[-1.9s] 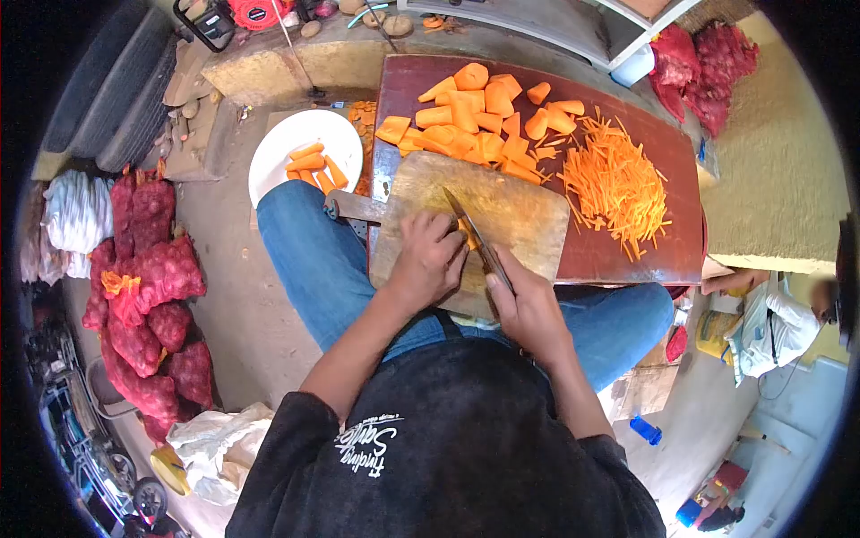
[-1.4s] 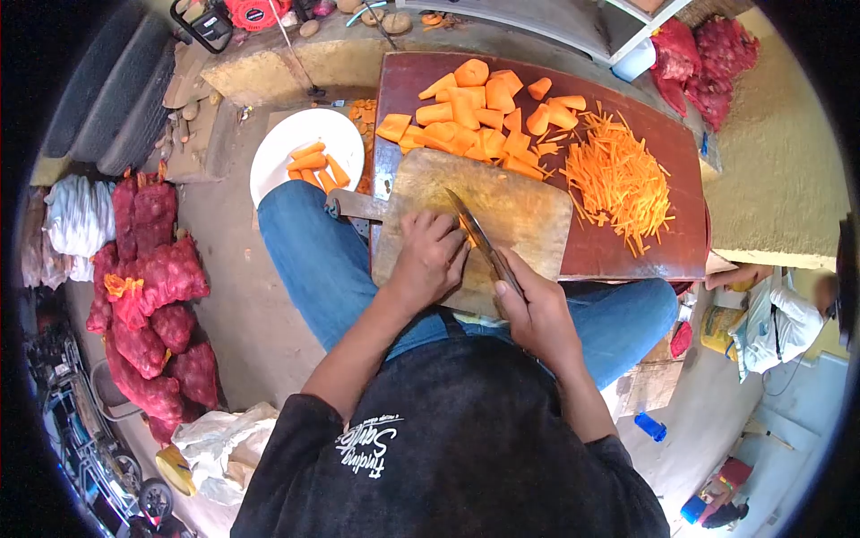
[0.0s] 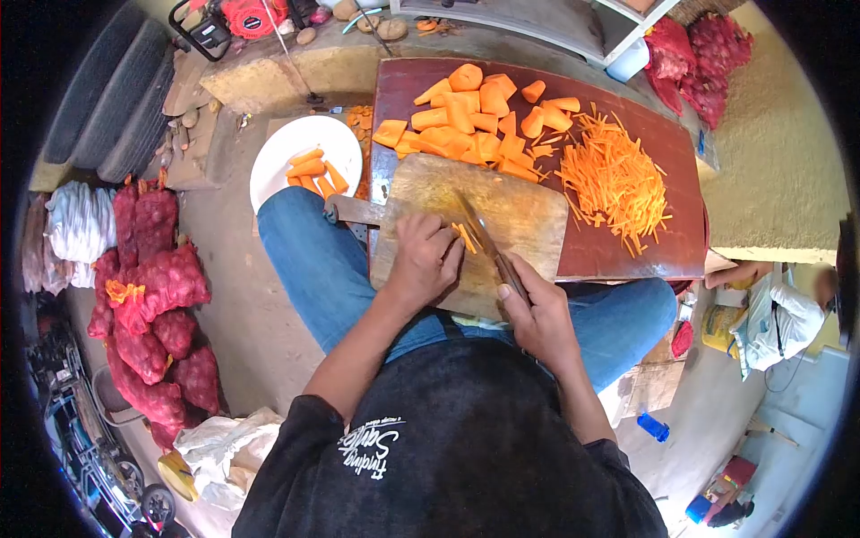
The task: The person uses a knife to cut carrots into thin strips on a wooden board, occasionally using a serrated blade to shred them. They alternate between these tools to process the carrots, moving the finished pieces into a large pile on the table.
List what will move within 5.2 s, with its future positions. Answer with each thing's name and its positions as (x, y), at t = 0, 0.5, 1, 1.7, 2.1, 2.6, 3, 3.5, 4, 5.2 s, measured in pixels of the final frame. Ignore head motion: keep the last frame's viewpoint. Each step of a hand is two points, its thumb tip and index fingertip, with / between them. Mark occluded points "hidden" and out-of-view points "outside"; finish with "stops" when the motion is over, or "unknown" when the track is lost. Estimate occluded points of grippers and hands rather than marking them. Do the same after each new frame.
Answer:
patterned knife with wooden handle: (490, 246) (583, 208) (578, 199) (506, 237) (500, 237) (500, 237) (500, 237) (500, 237) (500, 237) (509, 238)
left hand: (457, 245)/(455, 240) (453, 235)/(450, 234) (451, 236)/(448, 234) (472, 237)/(472, 214) (490, 195)/(490, 150) (492, 212)/(508, 173) (468, 226)/(473, 198) (417, 280)/(418, 258) (423, 283)/(426, 267) (392, 135)/(395, 110)
right hand: (502, 289)/(506, 251) (585, 242)/(586, 222) (587, 238)/(589, 219) (517, 274)/(525, 242) (503, 227)/(500, 193) (493, 211)/(498, 186) (480, 229)/(485, 209) (415, 278)/(403, 260) (404, 269)/(393, 247) (511, 291)/(515, 251)

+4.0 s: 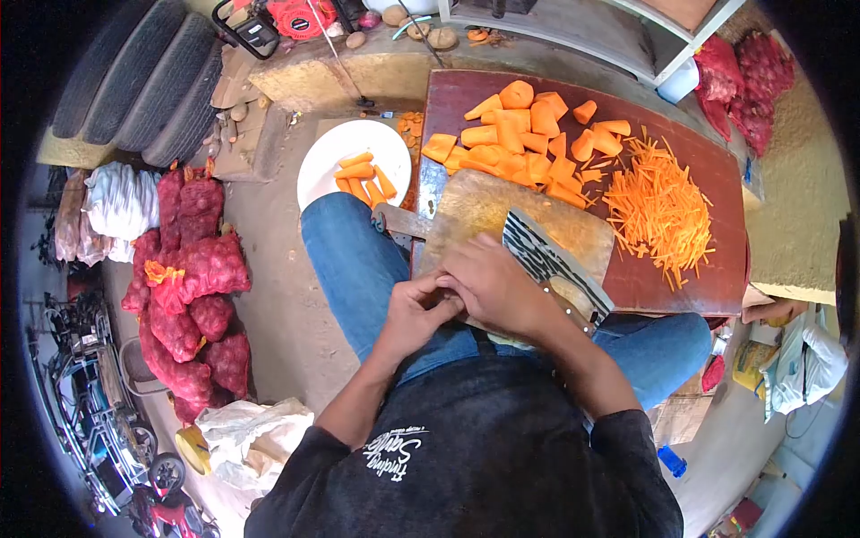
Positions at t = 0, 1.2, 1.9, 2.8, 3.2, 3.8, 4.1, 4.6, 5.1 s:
patterned knife with wooden handle: (551, 268) (551, 266) (551, 269) (549, 284) (551, 272) (535, 253) (535, 252) (528, 249) (530, 266)
left hand: (461, 303)/(466, 288) (442, 149)/(445, 124) (436, 149)/(436, 136) (518, 276)/(526, 255) (517, 273)/(526, 255) (515, 273)/(526, 256) (512, 272)/(526, 255) (510, 276)/(522, 260) (509, 273)/(517, 260)
right hand: (444, 289)/(435, 268) (548, 319)/(556, 279) (554, 320)/(557, 283) (563, 345)/(569, 303) (560, 319)/(566, 280) (548, 300)/(549, 266) (552, 292)/(551, 253) (544, 302)/(545, 258) (542, 316)/(543, 277)

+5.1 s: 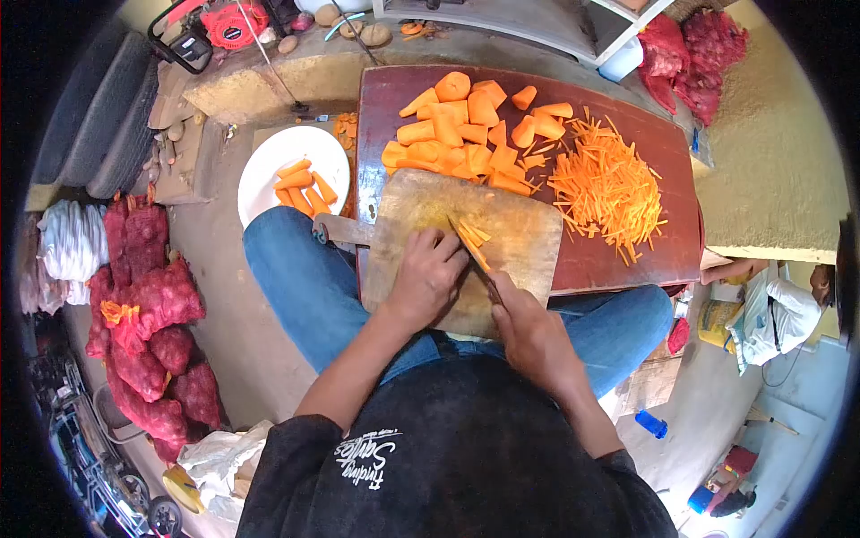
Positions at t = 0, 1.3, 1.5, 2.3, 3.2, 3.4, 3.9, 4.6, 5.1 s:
patterned knife with wooden handle: (480, 262) (466, 263) (458, 251) (465, 265) (456, 258) (454, 259) (453, 256) (572, 222) (486, 261)
left hand: (459, 270)/(465, 256) (445, 272)/(452, 260) (445, 275)/(452, 261) (439, 275)/(443, 264) (439, 268)/(445, 259) (436, 270)/(441, 262) (439, 269)/(440, 265) (435, 250)/(434, 244) (412, 236)/(415, 224)
right hand: (498, 311)/(494, 271) (486, 311)/(481, 269) (479, 301)/(476, 258) (484, 309)/(479, 270) (475, 296)/(473, 255) (473, 299)/(470, 260) (473, 292)/(470, 251) (591, 239)/(595, 218) (513, 292)/(506, 257)

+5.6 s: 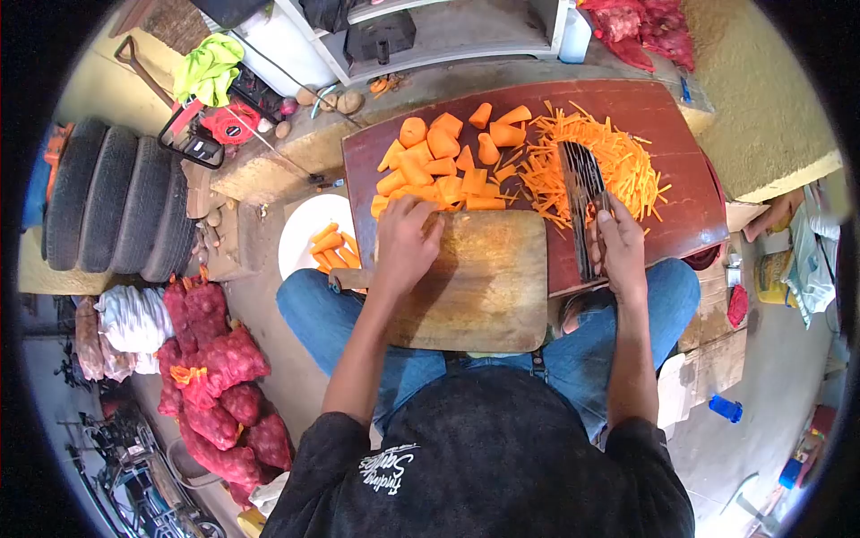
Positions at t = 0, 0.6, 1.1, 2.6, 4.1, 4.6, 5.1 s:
patterned knife with wooden handle: (583, 202) (550, 207) (550, 208) (503, 313) (479, 292) stops
square carrot slice: hidden hidden (462, 187) (422, 258) stops
left hand: (438, 222)/(434, 204) (439, 183)/(421, 156) (459, 196)/(455, 183) (482, 312)/(483, 295) (469, 309)/(473, 294) stops
right hand: (600, 212)/(594, 196) (569, 226)/(562, 206) (566, 226)/(560, 208) (515, 357)/(520, 320) (494, 332)/(493, 299) (490, 331)/(487, 304) (489, 332)/(485, 305)

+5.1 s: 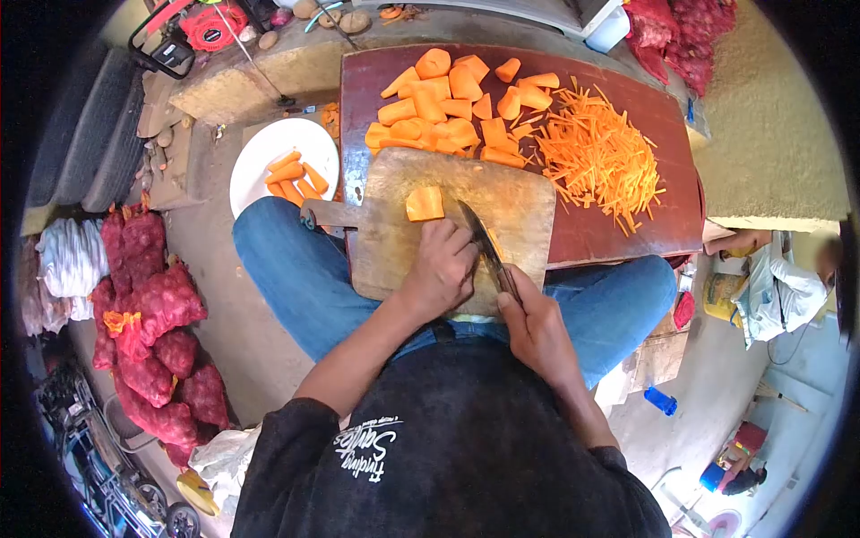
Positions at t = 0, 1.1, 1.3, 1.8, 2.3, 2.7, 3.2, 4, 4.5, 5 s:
patterned knife with wooden handle: (490, 254) (495, 270) (558, 186) (497, 242) (488, 262) (480, 252) (466, 235) (465, 234) (468, 248) (451, 232)
square carrot slice: (425, 203) (425, 203) (428, 204) (457, 231) (451, 224) (450, 227) hidden hidden hidden hidden
left hand: (466, 272)/(474, 255) (456, 247)/(453, 237) (437, 231)/(436, 203) (461, 245)/(456, 217) (464, 247)/(459, 231) (460, 248)/(460, 230) (452, 252)/(454, 242) (450, 250)/(457, 233) (442, 256)/(448, 242) (436, 263)/(449, 245)
right hand: (501, 297)/(500, 267) (521, 305)/(517, 278) (577, 217)/(576, 198) (516, 288)/(514, 255) (502, 307)/(504, 272) (496, 299)/(496, 267) (480, 275)/(482, 242) (478, 272)/(479, 245) (480, 291)/(481, 261) (468, 272)/(468, 241)

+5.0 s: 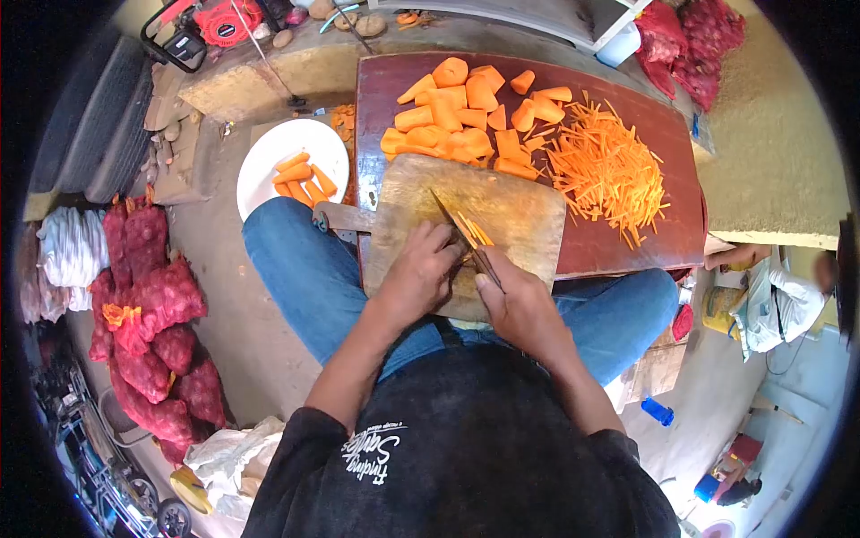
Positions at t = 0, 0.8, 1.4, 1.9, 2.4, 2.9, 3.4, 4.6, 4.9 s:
patterned knife with wooden handle: (466, 241) (472, 254) (466, 252) (466, 255) (471, 265) (469, 263) (472, 245) (464, 284) (584, 195)
small bunch of carrot strips: (474, 230) (474, 230) (474, 230) (474, 230) (474, 230) (474, 230) (474, 230) (474, 230) (598, 179)
left hand: (448, 271)/(462, 254) (441, 268)/(452, 254) (440, 271)/(454, 253) (439, 270)/(447, 258) (438, 269)/(444, 258) (439, 266)/(445, 257) (441, 258)/(439, 255) (405, 215)/(399, 214) (441, 238)/(437, 229)
right hand: (481, 281)/(483, 250) (484, 294)/(485, 265) (480, 287)/(480, 260) (478, 293)/(479, 263) (484, 301)/(484, 274) (485, 299)/(484, 271) (488, 282)/(488, 256) (488, 320)/(486, 290) (593, 228)/(597, 206)

